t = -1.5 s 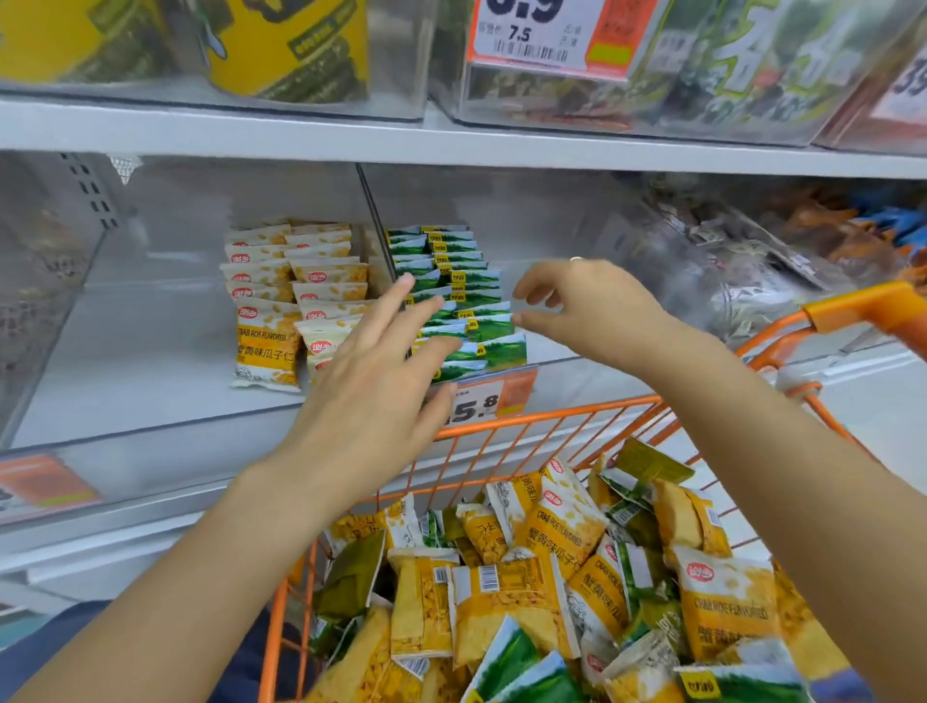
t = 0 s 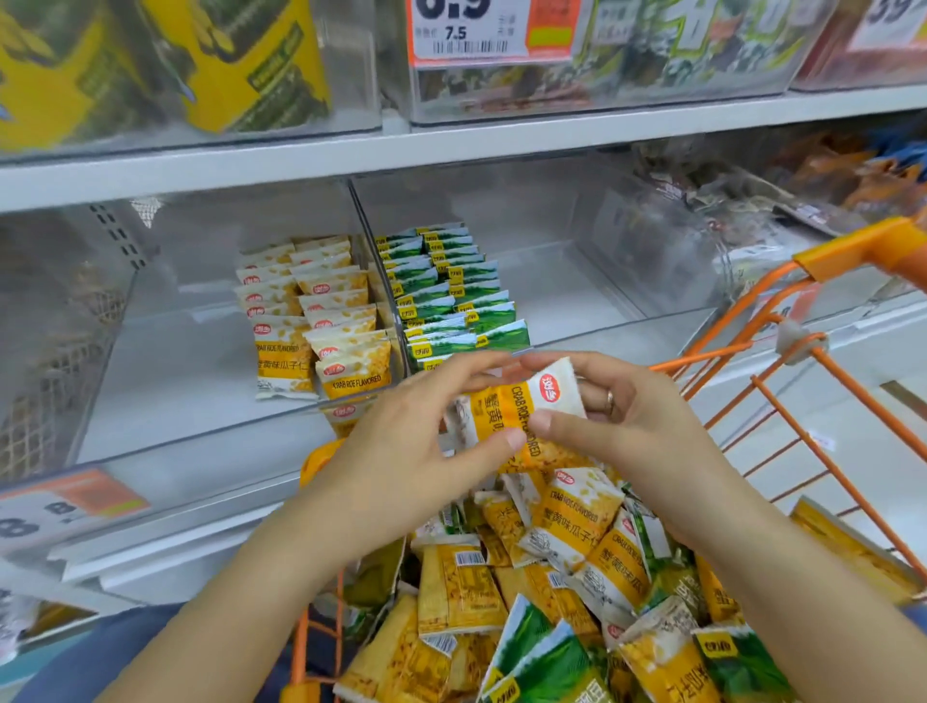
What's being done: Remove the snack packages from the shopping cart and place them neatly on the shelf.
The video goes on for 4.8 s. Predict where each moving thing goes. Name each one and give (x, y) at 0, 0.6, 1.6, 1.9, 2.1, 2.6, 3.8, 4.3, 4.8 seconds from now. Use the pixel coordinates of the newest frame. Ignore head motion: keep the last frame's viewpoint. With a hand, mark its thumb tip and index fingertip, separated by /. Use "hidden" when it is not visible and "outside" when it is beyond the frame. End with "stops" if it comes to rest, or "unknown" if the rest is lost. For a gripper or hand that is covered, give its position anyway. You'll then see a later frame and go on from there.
yellow sunflower seed packet: (521, 416) (243, 326) (284, 356) (268, 351) (251, 347) stops
yellow sunflower seed packet: (459, 586) (459, 586) (459, 586) (459, 586) (446, 592) (470, 470) (279, 378) (242, 371) (242, 371)
yellow sunflower seed packet: (397, 655) (397, 655) (397, 655) (397, 655) (397, 655) (397, 655) (397, 655) (391, 665) (420, 595)
left hand: (531, 434)/(529, 347) (257, 338)/(244, 306) (297, 368)/(269, 317) (325, 303)/(327, 299) (424, 378)/(424, 379) (466, 397)/(461, 398) (287, 373)/(276, 355) (407, 380)/(388, 394) (409, 389)/(402, 402)
right hand: (529, 422)/(519, 367) (398, 346)/(418, 319) (408, 337)/(409, 356) (416, 526)/(422, 497) (457, 627)/(416, 533) (475, 453)/(469, 440) (429, 401)/(436, 367) outside/(376, 587) (418, 554)/(411, 553)

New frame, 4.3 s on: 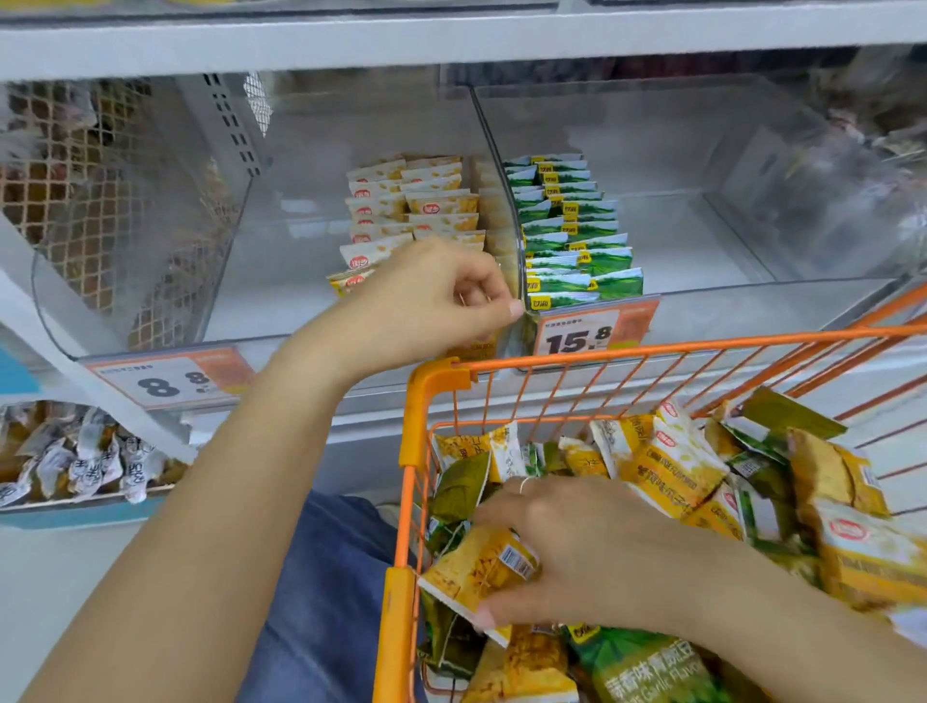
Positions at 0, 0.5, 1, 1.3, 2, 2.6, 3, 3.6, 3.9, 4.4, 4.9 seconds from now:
yellow sunflower seed packet: (481, 577) (512, 521) (571, 396) (488, 298) (375, 300) (392, 314) (392, 306) (390, 290) stops
yellow sunflower seed packet: (541, 519) (541, 519) (541, 519) (541, 519) (541, 519) (541, 519) (540, 520) (547, 484) (570, 426) (561, 365) (363, 214)
left hand: (529, 307)/(506, 319) (529, 317)/(519, 330) (585, 387)/(566, 372) (490, 301)/(485, 280) (372, 295)/(362, 259) (396, 310)/(376, 284) (551, 326)/(526, 340) (561, 348)/(558, 346) (593, 380)/(571, 373) (584, 369)/(537, 348) (370, 217)/(356, 212)
right hand: (469, 613)/(464, 506) (510, 484)/(501, 481) (579, 341)/(583, 351) (547, 241)/(545, 259) (535, 320)/(538, 313) (531, 315)/(527, 298) (509, 491)/(528, 463) (556, 449)/(560, 463) (582, 366)/(596, 378) (565, 383)/(544, 351) (537, 306)/(544, 268)

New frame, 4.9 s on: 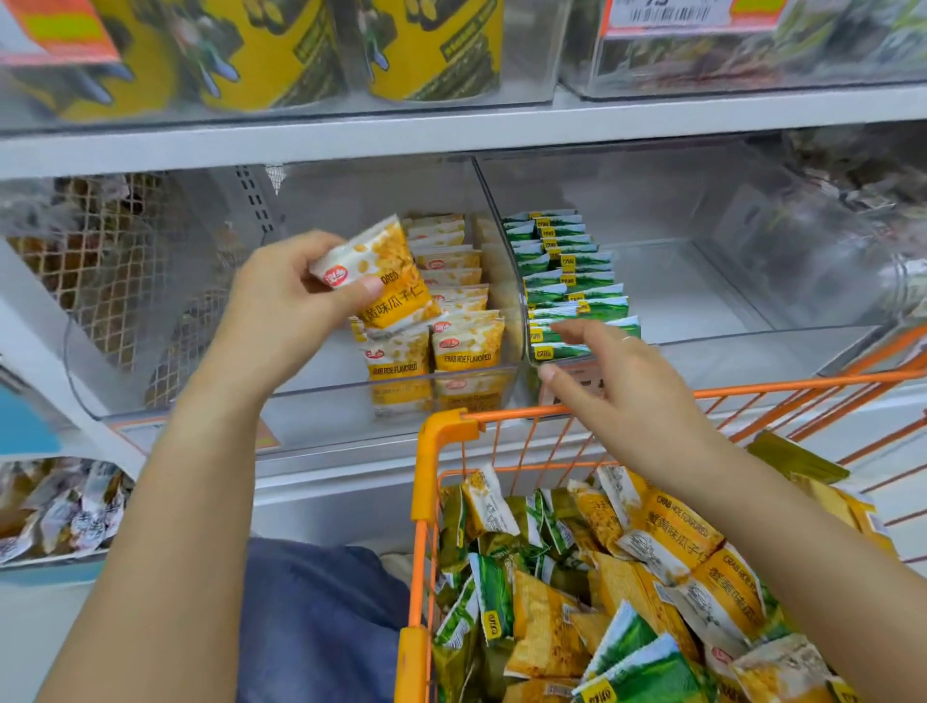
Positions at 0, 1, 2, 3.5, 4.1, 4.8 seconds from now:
yellow sunflower seed packet: (377, 278) (402, 376) (397, 389) (397, 389) (397, 389) (406, 383)
yellow sunflower seed packet: (672, 535) (672, 535) (672, 535) (351, 319) (366, 295) (466, 254)
left hand: (383, 281)/(370, 277) (406, 397)/(388, 370) (498, 306)/(488, 319) (370, 316)/(344, 311) (392, 307)/(363, 299) (410, 413)/(395, 389)
right hand: (541, 359)/(547, 322) (549, 372)/(547, 358) (611, 484)/(600, 450) (467, 320)/(453, 297) (349, 340)/(356, 286) (431, 275)/(441, 244)

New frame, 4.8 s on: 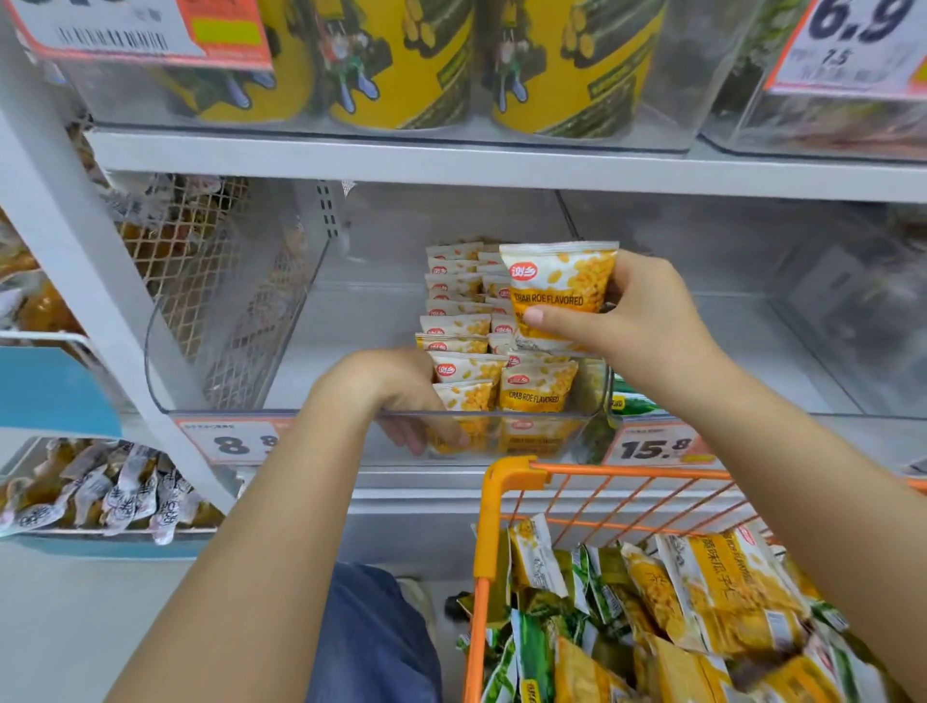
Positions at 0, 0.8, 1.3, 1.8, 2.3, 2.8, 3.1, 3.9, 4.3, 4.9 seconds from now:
yellow sunflower seed packet: (462, 412) (457, 426) (451, 403) (445, 380) (438, 381) (456, 383) stops
yellow sunflower seed packet: (558, 293) (481, 362) (461, 410) (455, 420) stops
yellow sunflower seed packet: (733, 571) (733, 571) (733, 571) (733, 571) (733, 571) (733, 571) (733, 571) (707, 580) (793, 611) (428, 304)
left hand: (465, 445)/(448, 416) (466, 414)/(454, 408) (432, 403)/(428, 394) (431, 376)/(428, 383) (432, 347)/(429, 365) (475, 296)/(472, 336) (457, 289)/(409, 327) (700, 585)/(675, 554) (753, 586)/(732, 530) (444, 296)/(434, 296)
right hand: (520, 310)/(532, 279) (463, 368)/(481, 369) (449, 389)/(453, 391) (444, 394)/(479, 413) (429, 390)/(488, 407) (563, 354)/(586, 322) (629, 340)/(617, 307) (700, 587)/(699, 528) (783, 604)/(769, 548) (531, 309)/(578, 269)

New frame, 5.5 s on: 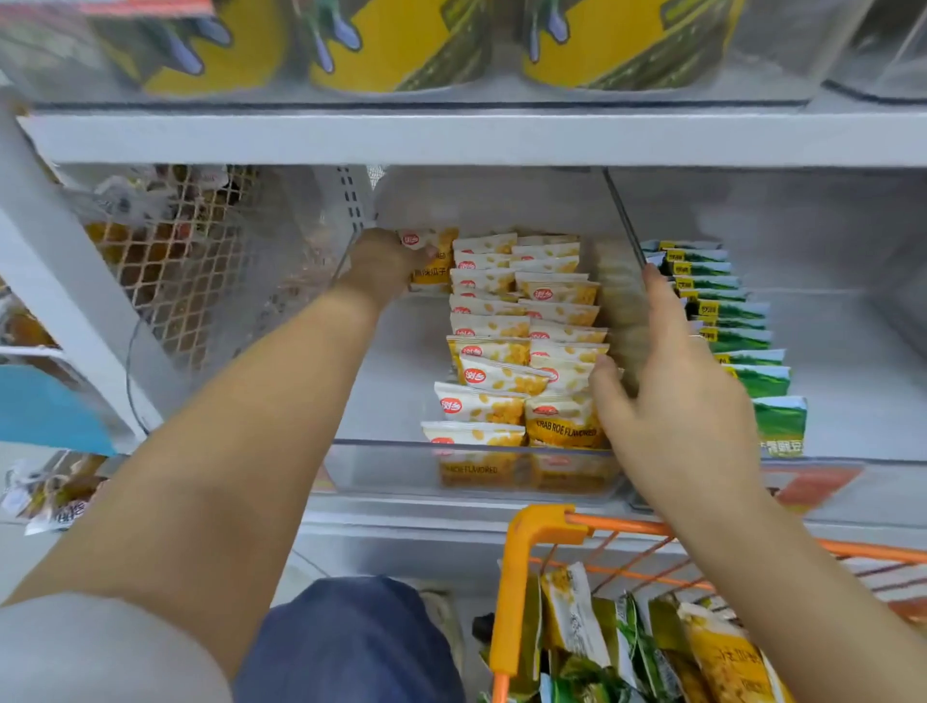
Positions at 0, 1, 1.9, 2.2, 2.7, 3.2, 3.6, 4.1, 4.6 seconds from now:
yellow sunflower seed packet: hidden (736, 671) (848, 580) (741, 499) (399, 267) (422, 271) (443, 275) stops
yellow sunflower seed packet: hidden hidden (727, 671) (727, 671) (727, 671) (727, 671) (727, 671) (739, 692) (773, 672)
left hand: (429, 251)/(412, 255) outside (831, 695)/outside (881, 617)/(821, 503) (418, 286)/(396, 270) (429, 290)/(414, 281) (462, 247)/(462, 229) outside/(765, 690) (814, 614)/(816, 619)
right hand: (600, 353)/(647, 253) (897, 632)/(898, 670) outside (843, 508)/(854, 468) (635, 365)/(669, 320) (630, 376)/(655, 350) (639, 383)/(668, 311) (845, 625)/(806, 589) (898, 573)/(859, 574)

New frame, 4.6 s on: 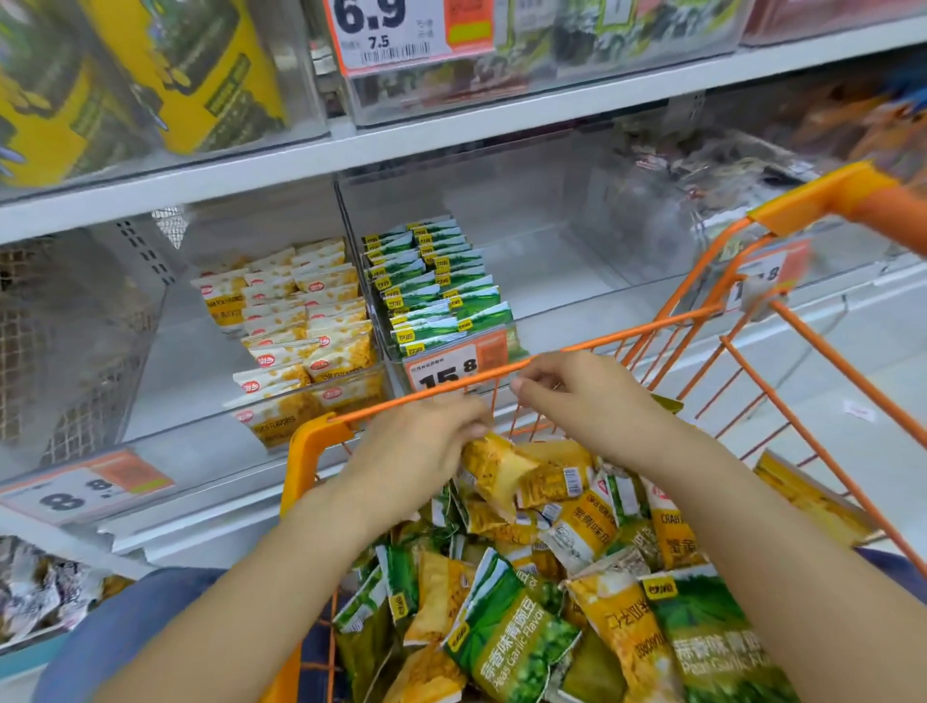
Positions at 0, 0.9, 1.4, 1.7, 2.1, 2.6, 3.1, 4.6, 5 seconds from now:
yellow sunflower seed packet: (498, 471) (429, 372) (197, 307) (220, 309) (233, 312) (205, 303) stops
yellow sunflower seed packet: (503, 523) (503, 523) (503, 523) (503, 523) (503, 523) (503, 523) (525, 538) (197, 306) (233, 331)
left hand: (480, 418)/(490, 423) (403, 377)/(418, 358) (175, 316)/(179, 295) (197, 305)/(191, 309) (226, 311)/(219, 318) (311, 366)/(329, 369) (472, 532)/(467, 536) (178, 309)/(179, 293) (217, 323)/(210, 334)
right hand: (507, 376)/(510, 390) (425, 367)/(424, 364) (332, 314)/(369, 268) (358, 311)/(380, 289) (362, 314)/(380, 285) (398, 331)/(385, 329) (485, 440)/(485, 430) (332, 314)/(373, 249) (347, 329)/(370, 280)

